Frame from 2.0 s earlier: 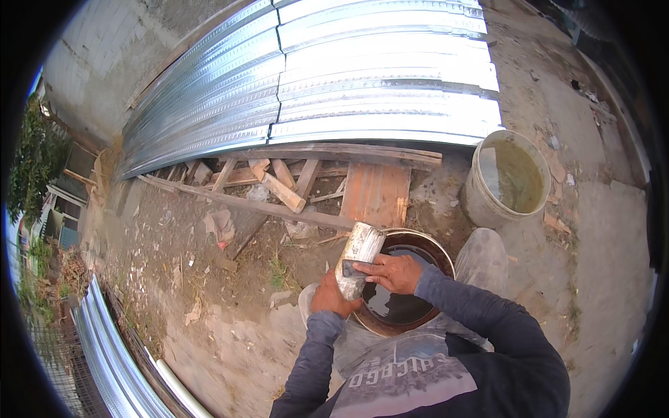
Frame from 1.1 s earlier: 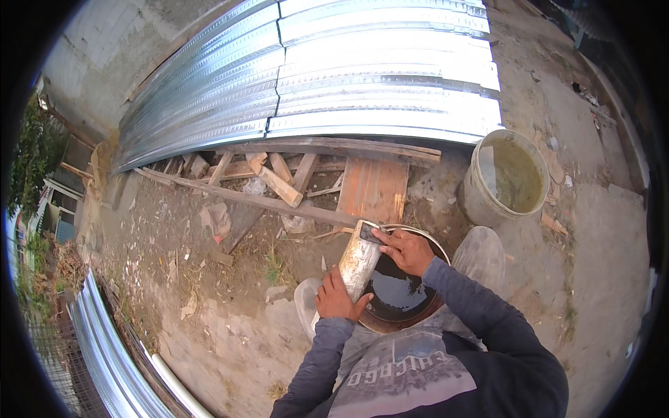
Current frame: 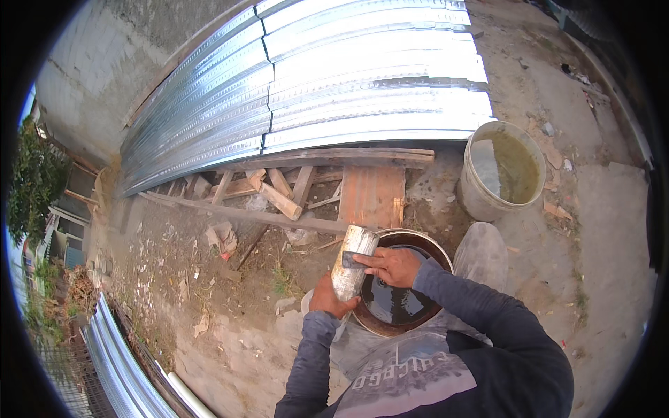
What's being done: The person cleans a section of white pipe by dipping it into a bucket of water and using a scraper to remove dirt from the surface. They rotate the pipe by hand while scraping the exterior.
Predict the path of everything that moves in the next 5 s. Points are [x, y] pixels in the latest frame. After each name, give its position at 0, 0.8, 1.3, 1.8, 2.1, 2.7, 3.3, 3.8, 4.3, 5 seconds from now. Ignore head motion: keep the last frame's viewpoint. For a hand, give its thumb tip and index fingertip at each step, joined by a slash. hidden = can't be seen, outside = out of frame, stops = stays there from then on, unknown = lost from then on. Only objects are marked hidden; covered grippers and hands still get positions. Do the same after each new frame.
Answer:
dirty white pipe section: [351, 270] [356, 269] [347, 272] [351, 282] [367, 287] [351, 273] stops
metal scraper: [363, 262] [364, 275] [411, 283] [403, 273] [361, 263] [363, 264] [365, 265] [357, 288] stops
left hand: [356, 298]/[332, 270] [364, 301]/[335, 272] [353, 307]/[324, 277] [354, 318]/[325, 285] [366, 318]/[346, 282] [355, 307]/[324, 276] [358, 307]/[328, 272] [361, 310]/[329, 281] [362, 306]/[329, 279] [359, 308]/[335, 275]
right hand: [368, 272]/[355, 256] [371, 284]/[355, 270] [406, 272]/[404, 275] [401, 268]/[396, 268] [365, 268]/[366, 258] [410, 288]/[409, 280] [373, 269]/[361, 248] [366, 296]/[350, 280] [364, 299]/[348, 283] [365, 287]/[349, 271]

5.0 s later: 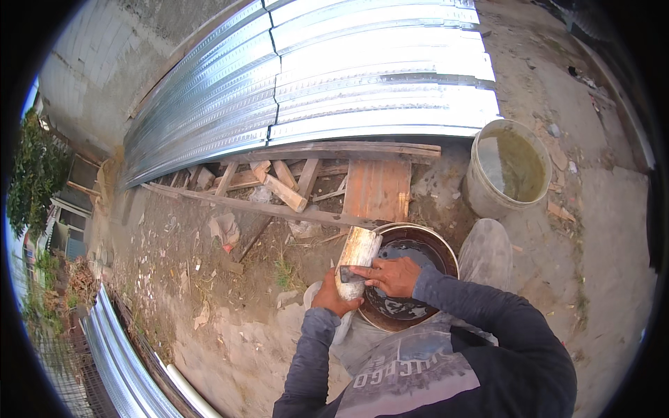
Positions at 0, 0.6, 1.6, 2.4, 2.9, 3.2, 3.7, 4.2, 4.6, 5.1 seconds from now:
metal scraper: [361, 276] [375, 239] [377, 240] [376, 239] [374, 242] [365, 267] [372, 248] [364, 246] [366, 261] [369, 258]
left hand: [362, 300]/[338, 266] [367, 300]/[335, 267] [367, 300]/[336, 267] [368, 301]/[337, 270] [371, 300]/[338, 267] [373, 302]/[338, 268] [371, 303]/[337, 271] [365, 300]/[336, 271] [374, 298]/[340, 271] [378, 295]/[341, 271]
right hand: [369, 279]/[354, 262] [375, 255]/[364, 233] [377, 256]/[366, 234] [380, 249]/[370, 228] [379, 251]/[368, 231] [372, 282]/[357, 263] [375, 260]/[364, 240] [370, 257]/[357, 237] [373, 270]/[358, 253] [378, 266]/[364, 247]

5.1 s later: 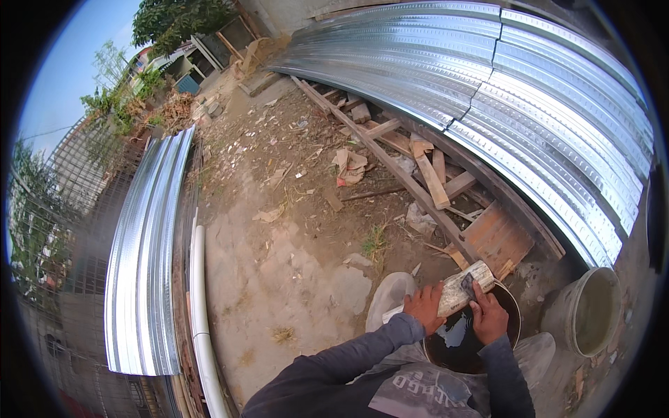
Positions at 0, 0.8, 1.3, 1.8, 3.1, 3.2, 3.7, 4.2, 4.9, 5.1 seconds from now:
dirty white pipe section: [447, 297] [447, 296] [444, 292] [447, 287] [449, 294] [451, 292] [452, 292] [449, 285] [432, 295] [428, 292]
metal scraper: [471, 294] [483, 281] [483, 284] [485, 273] [480, 279] [471, 287] [467, 294] [452, 295] [464, 284] [469, 273]
left hand: [444, 325]/[438, 284] [436, 325]/[434, 281] [434, 318]/[434, 275] [432, 315]/[431, 272] [440, 321]/[437, 278] [440, 323]/[437, 280] [442, 320]/[439, 278] [441, 314]/[434, 280] [424, 312]/[434, 280] [422, 308]/[429, 279]
right hand: [471, 304]/[476, 282] [473, 297]/[477, 275] [480, 294]/[484, 272] [481, 284]/[487, 262] [476, 291]/[481, 268] [469, 301]/[470, 279] [469, 303]/[470, 282] [457, 301]/[458, 280] [445, 311]/[444, 289] [467, 282]/[469, 261]

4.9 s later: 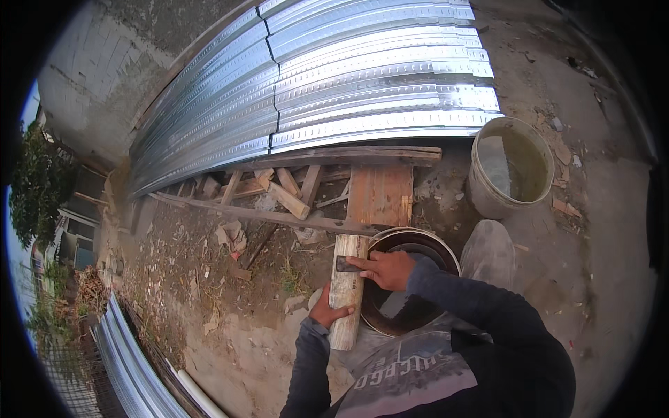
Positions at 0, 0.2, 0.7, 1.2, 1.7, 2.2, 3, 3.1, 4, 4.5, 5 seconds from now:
dirty white pipe section: [347, 292] [345, 291] [353, 280] [362, 278] [361, 276] [345, 278] [409, 277] [412, 275] [420, 286] [434, 274] [411, 282]
metal scraper: [358, 265] [354, 253] [364, 243] [372, 244] [398, 220] [404, 222] [432, 265] [425, 260] [437, 266] [475, 254] [439, 280]
left hand: [353, 310]/[340, 279] [350, 308]/[339, 280] [361, 312]/[333, 276] [372, 314]/[339, 278] [370, 312]/[336, 277] [327, 286]/[344, 272] [392, 268]/[402, 272] [396, 266]/[408, 267] [386, 255]/[398, 253] [366, 262]/[386, 251] [404, 267]/[419, 267]
right hand: [361, 298]/[345, 283] [359, 261]/[346, 245] [368, 252]/[355, 234] [376, 256]/[366, 235] [398, 232]/[397, 207] [403, 247]/[403, 228] [430, 269]/[432, 263] [421, 265]/[425, 256] [441, 288]/[434, 270] [476, 271]/[468, 260] [437, 284]/[430, 269]

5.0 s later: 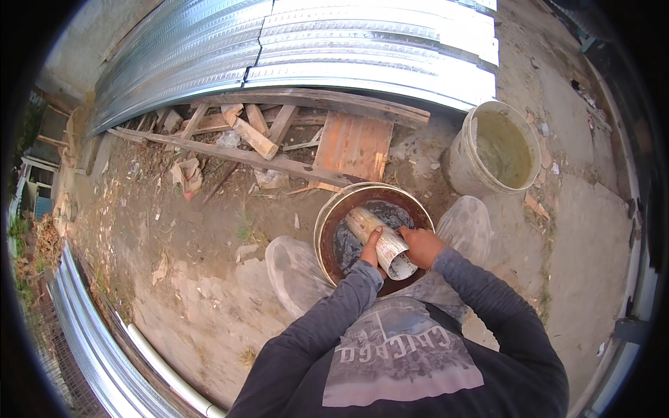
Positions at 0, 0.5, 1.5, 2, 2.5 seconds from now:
dirty white pipe section: [380, 242] [376, 260] [347, 223] stops
metal scraper: [415, 246] [371, 263] [360, 240] [361, 227] [373, 215]
left hand: [375, 225]/[389, 229] [369, 240]/[387, 248] [313, 216]/[351, 216] [321, 223]/[353, 224] [324, 223]/[361, 224]
right hand: [408, 250]/[403, 233] [384, 273]/[381, 257] [361, 243]/[375, 238] [362, 234]/[378, 228] [369, 222]/[385, 218]

